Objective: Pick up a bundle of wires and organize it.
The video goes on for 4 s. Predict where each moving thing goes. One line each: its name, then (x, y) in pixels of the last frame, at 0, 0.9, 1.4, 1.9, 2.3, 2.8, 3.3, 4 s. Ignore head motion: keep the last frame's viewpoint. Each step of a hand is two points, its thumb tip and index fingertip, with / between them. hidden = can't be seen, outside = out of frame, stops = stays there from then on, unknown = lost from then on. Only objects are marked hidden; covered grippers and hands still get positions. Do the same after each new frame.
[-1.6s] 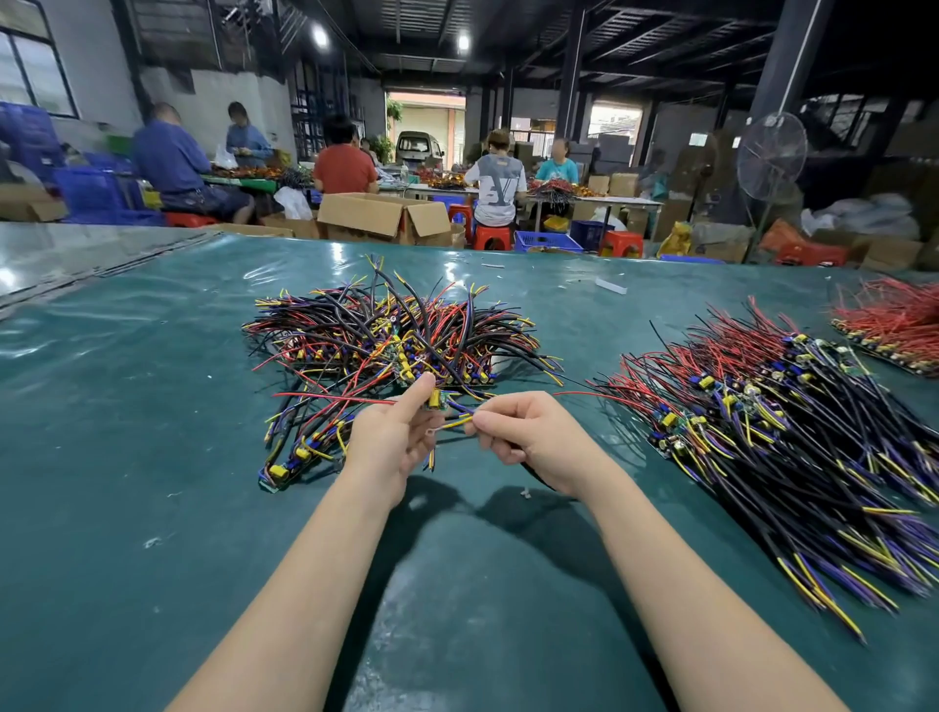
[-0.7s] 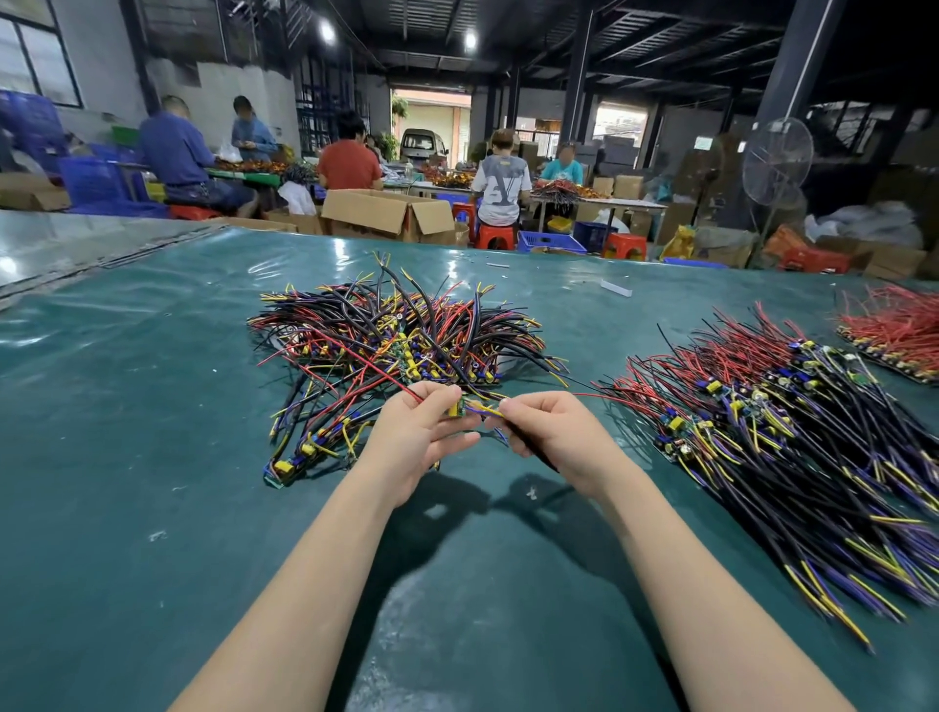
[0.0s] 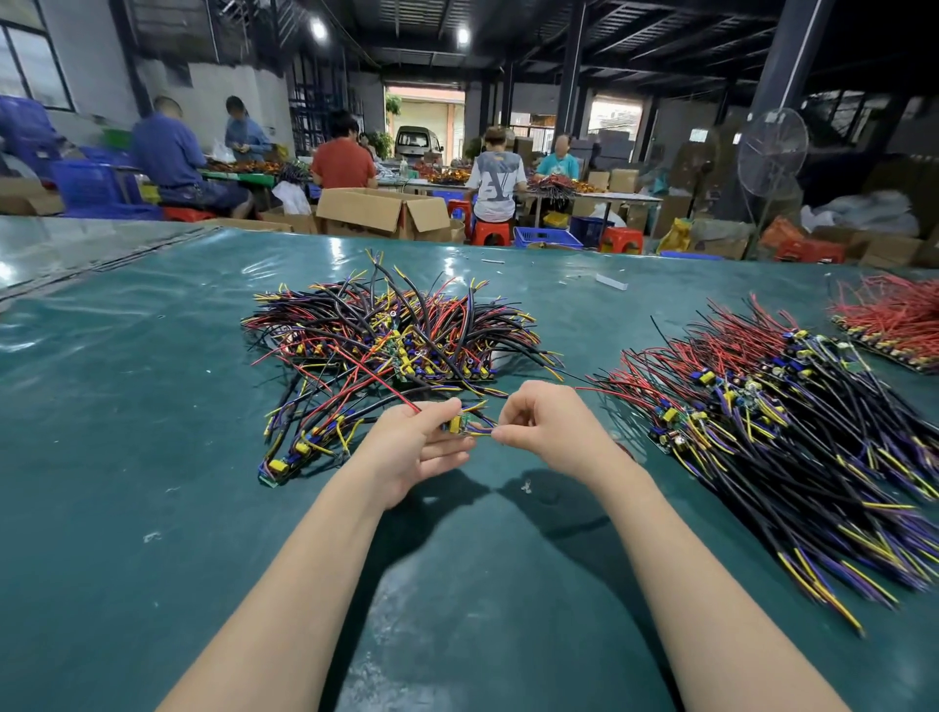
wire harness with small yellow-blue circuit board: (456, 423) (478, 400) (496, 395) (493, 396) (498, 396) (507, 400) stops
left hand: (462, 400)/(456, 410) (477, 405)/(477, 405) (481, 420)/(484, 420) (463, 404)/(469, 409) (483, 421)/(482, 419) (480, 422)/(488, 433) (478, 424)/(495, 439) (485, 413)/(493, 433)
right hand: (485, 430)/(495, 431) (474, 393)/(479, 410) (492, 391)/(494, 392) (490, 393)/(491, 395) (495, 392)/(491, 387) (489, 396)/(500, 382) (487, 402)/(495, 394) (484, 402)/(497, 395)

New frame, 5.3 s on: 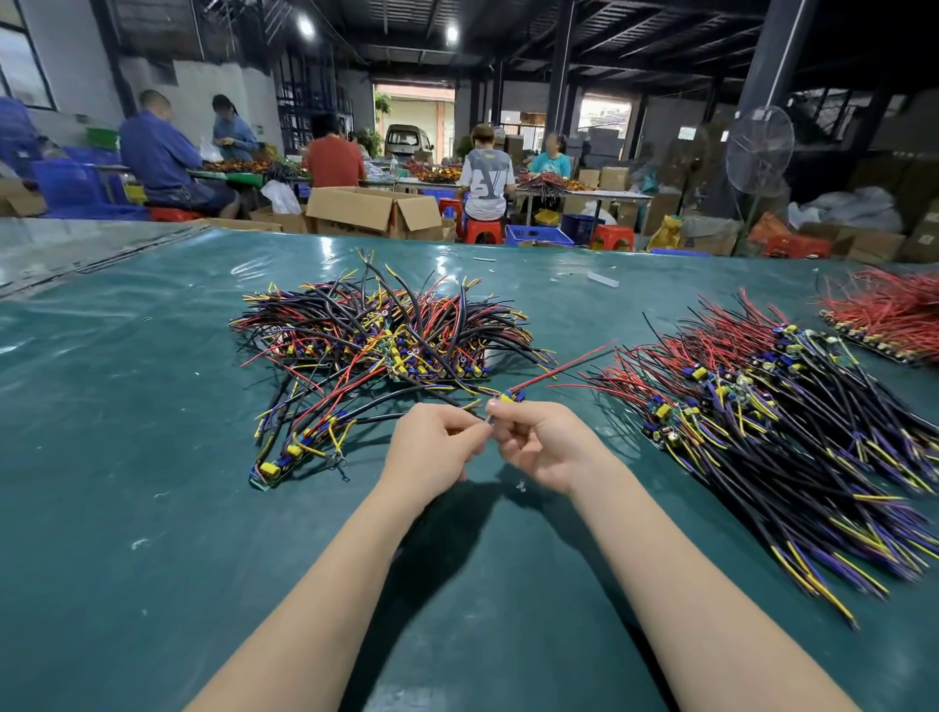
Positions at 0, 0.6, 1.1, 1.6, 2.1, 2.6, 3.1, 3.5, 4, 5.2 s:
wire harness with small yellow-blue circuit board: (505, 401) (490, 391) (500, 390) (496, 393) (511, 388) (525, 380) (530, 382) (551, 383) (595, 371) (595, 374)
left hand: (485, 426)/(494, 447) (475, 410)/(484, 411) (482, 426)/(490, 450) (481, 421)/(492, 440) (482, 420)/(490, 447) (494, 432)/(514, 448) (485, 431)/(494, 454) (483, 430)/(483, 463) (491, 445)/(494, 473) (433, 393)/(442, 428)
right hand: (482, 411)/(490, 411) (465, 391)/(463, 409) (473, 401)/(476, 413) (471, 405)/(484, 419) (485, 395)/(496, 409) (505, 383)/(519, 401) (506, 387)/(522, 400) (527, 384)/(539, 397) (573, 367)/(575, 375) (572, 370)/(574, 379)

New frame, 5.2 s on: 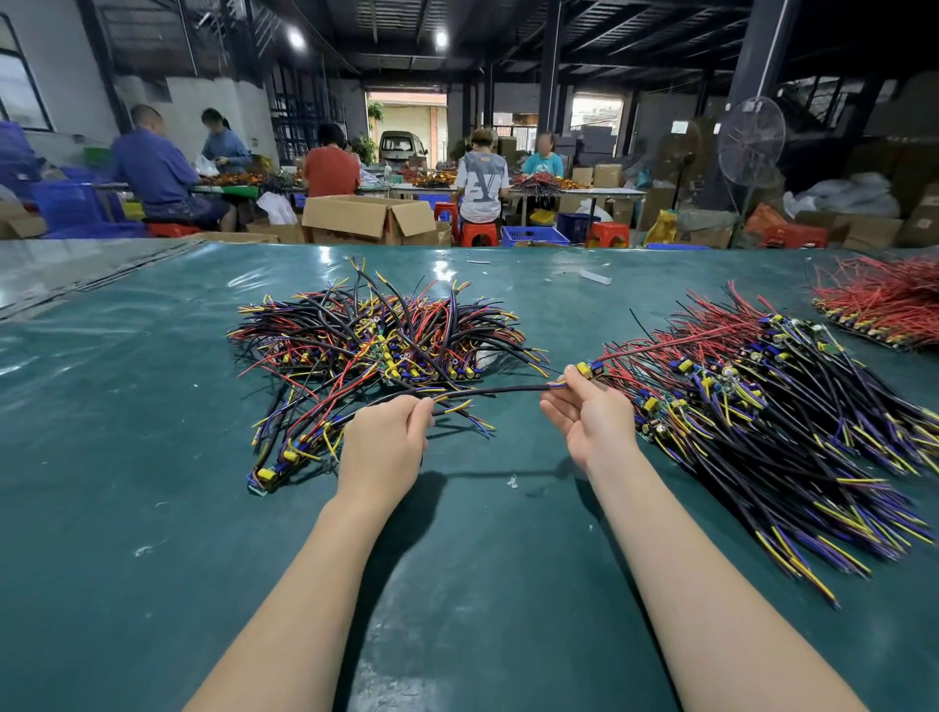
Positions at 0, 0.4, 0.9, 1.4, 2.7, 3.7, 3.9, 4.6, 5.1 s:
wire harness with small yellow-blue circuit board: (581, 370) (577, 374) (566, 367) (586, 374) (509, 391) (447, 403) (449, 406) (501, 475) (455, 414)
left hand: (423, 395)/(433, 429) (443, 418)/(448, 421) (426, 412)/(424, 436) (478, 452)/(453, 470) (475, 396)/(488, 413) (450, 391)/(451, 397) (458, 399)/(464, 408) (507, 496)/(507, 493) (473, 428)/(464, 426)
right hand: (560, 367)/(562, 376) (557, 374)/(559, 386) (544, 365)/(543, 376) (568, 370)/(569, 378) (487, 398)/(494, 411) (437, 423)/(439, 434) (472, 382)/(471, 405) (521, 398)/(530, 392) (465, 393)/(475, 396)

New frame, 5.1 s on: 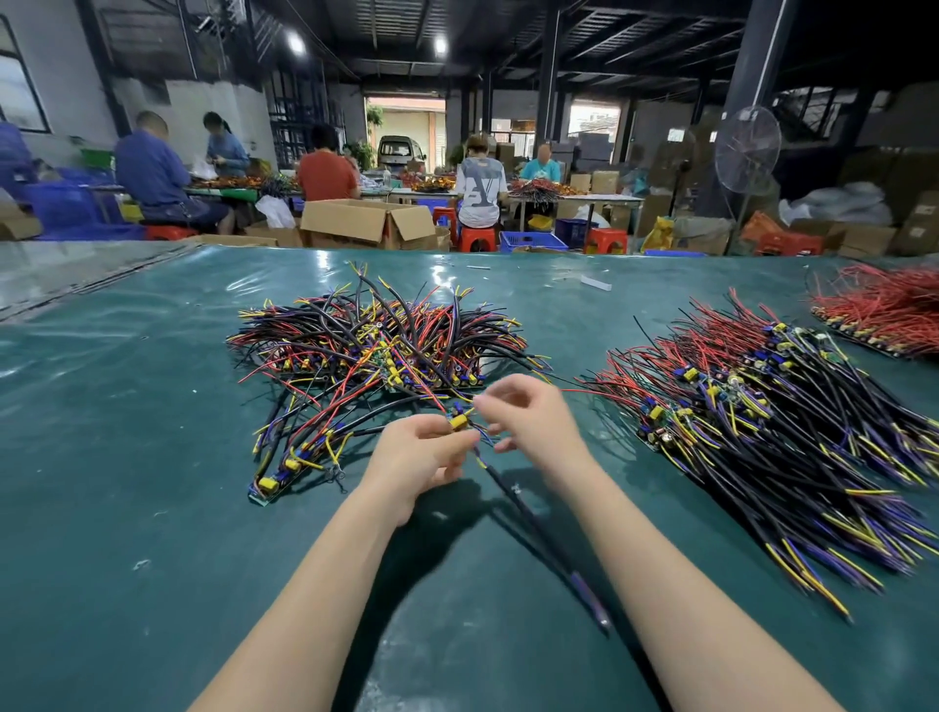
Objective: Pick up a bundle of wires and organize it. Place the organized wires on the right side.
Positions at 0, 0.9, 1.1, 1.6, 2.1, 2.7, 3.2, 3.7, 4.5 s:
wire harness with small yellow-blue circuit board: (461, 423) (718, 393) hidden hidden hidden hidden hidden hidden hidden
strip of joined circuit boards with wires: (302, 457) (302, 457) (301, 453) (418, 403) (450, 429) (450, 436) (347, 424) (332, 452) (332, 452)
wire harness with small yellow-blue circuit board: hidden hidden hidden hidden hidden (489, 422) (525, 389) (479, 419) (481, 436)
left hand: (478, 437)/(469, 436) (474, 443)/(483, 436) (379, 420)/(383, 381) (428, 386)/(430, 384) (466, 438)/(461, 422) (457, 449)/(469, 421) (373, 427)/(355, 385) (483, 430)/(477, 425) (482, 439)/(472, 438)
right hand: (470, 402)/(481, 405) (671, 382)/(679, 362) (540, 404)/(532, 400) (463, 412)/(458, 417) (490, 426)/(471, 404) (475, 420)/(482, 426) (518, 389)/(520, 390) (473, 407)/(466, 427) (482, 425)/(470, 418)

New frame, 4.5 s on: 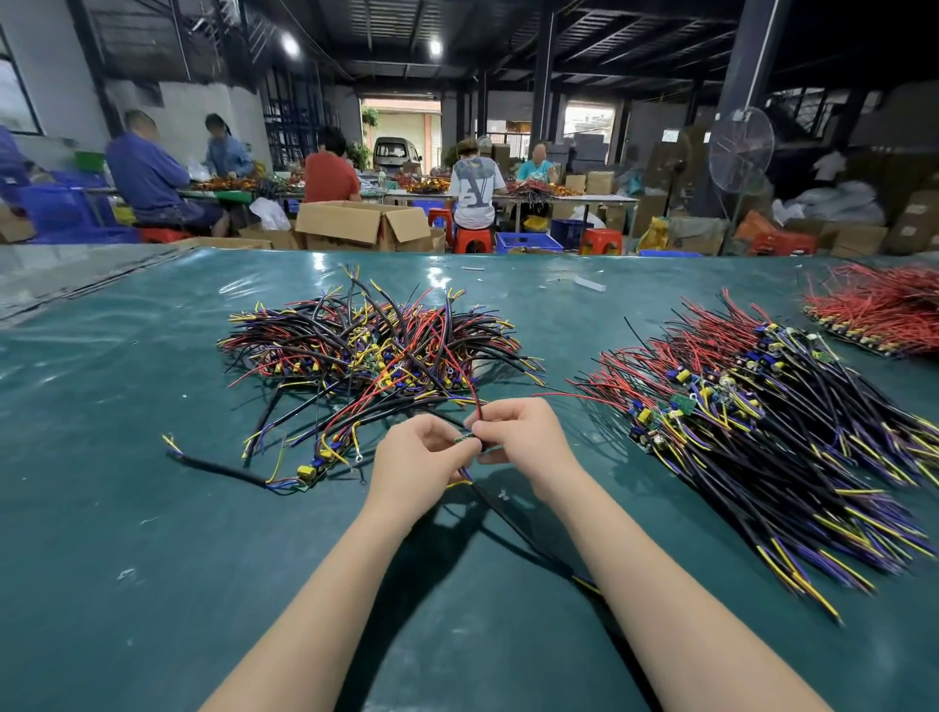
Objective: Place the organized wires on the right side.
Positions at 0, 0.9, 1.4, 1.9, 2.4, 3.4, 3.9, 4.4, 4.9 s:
wire harness with small yellow-blue circuit board: (472, 440) (467, 439) (464, 445) (501, 468) (469, 461) (451, 459) (464, 461) (446, 462) (456, 457)
left hand: (474, 443)/(463, 443) (471, 423)/(467, 426) (472, 418)/(483, 421) (512, 445)/(522, 457) (482, 434)/(496, 446) (461, 437)/(472, 446) (470, 447)/(482, 461) (450, 446)/(478, 447) (467, 439)/(495, 450)
right hand: (473, 429)/(461, 422) (467, 410)/(468, 414) (465, 418)/(467, 415) (524, 386)/(527, 394) (468, 427)/(468, 424) (460, 424)/(467, 409) (490, 398)/(499, 389) (499, 392)/(510, 379) (538, 374)/(542, 373)

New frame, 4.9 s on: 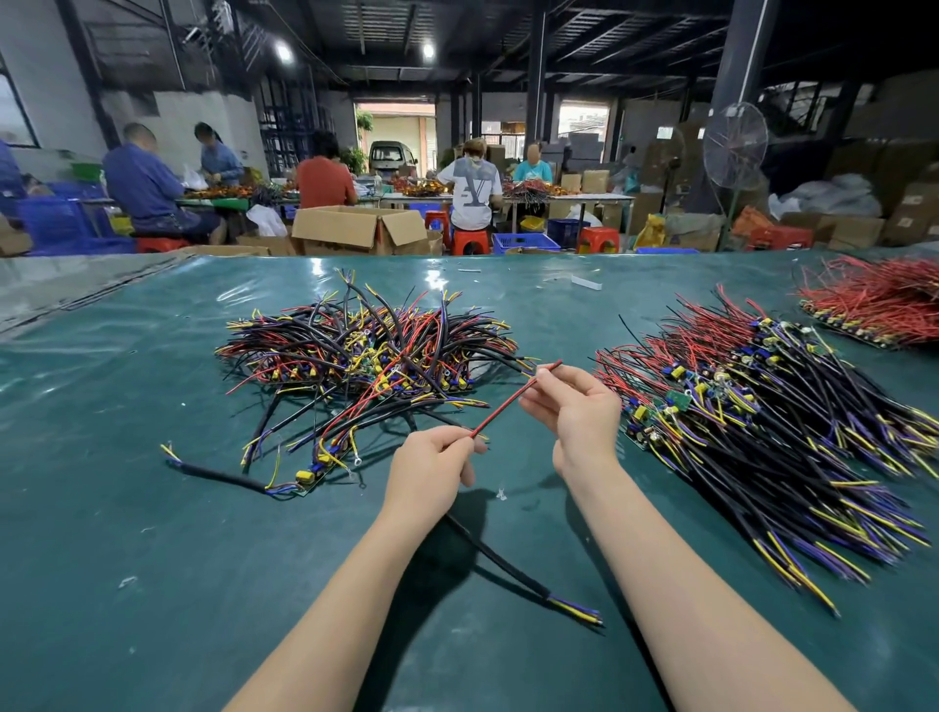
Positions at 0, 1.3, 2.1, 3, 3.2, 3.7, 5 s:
wire harness with small yellow-blue circuit board: (452, 458) (474, 464) (449, 438) (425, 405) (435, 405) (441, 400) (424, 425)
left hand: (463, 439)/(491, 450) (495, 469)/(507, 452) (469, 441)/(480, 422) (421, 388)/(416, 388) (432, 394)/(430, 390) (429, 382)/(432, 381) (426, 401)/(421, 412)
right hand: (532, 373)/(536, 372) (476, 420)/(479, 417) (535, 376)/(526, 400) (446, 437)/(445, 444) (457, 414)/(458, 435) (462, 417)/(466, 420) (443, 447)/(448, 457)

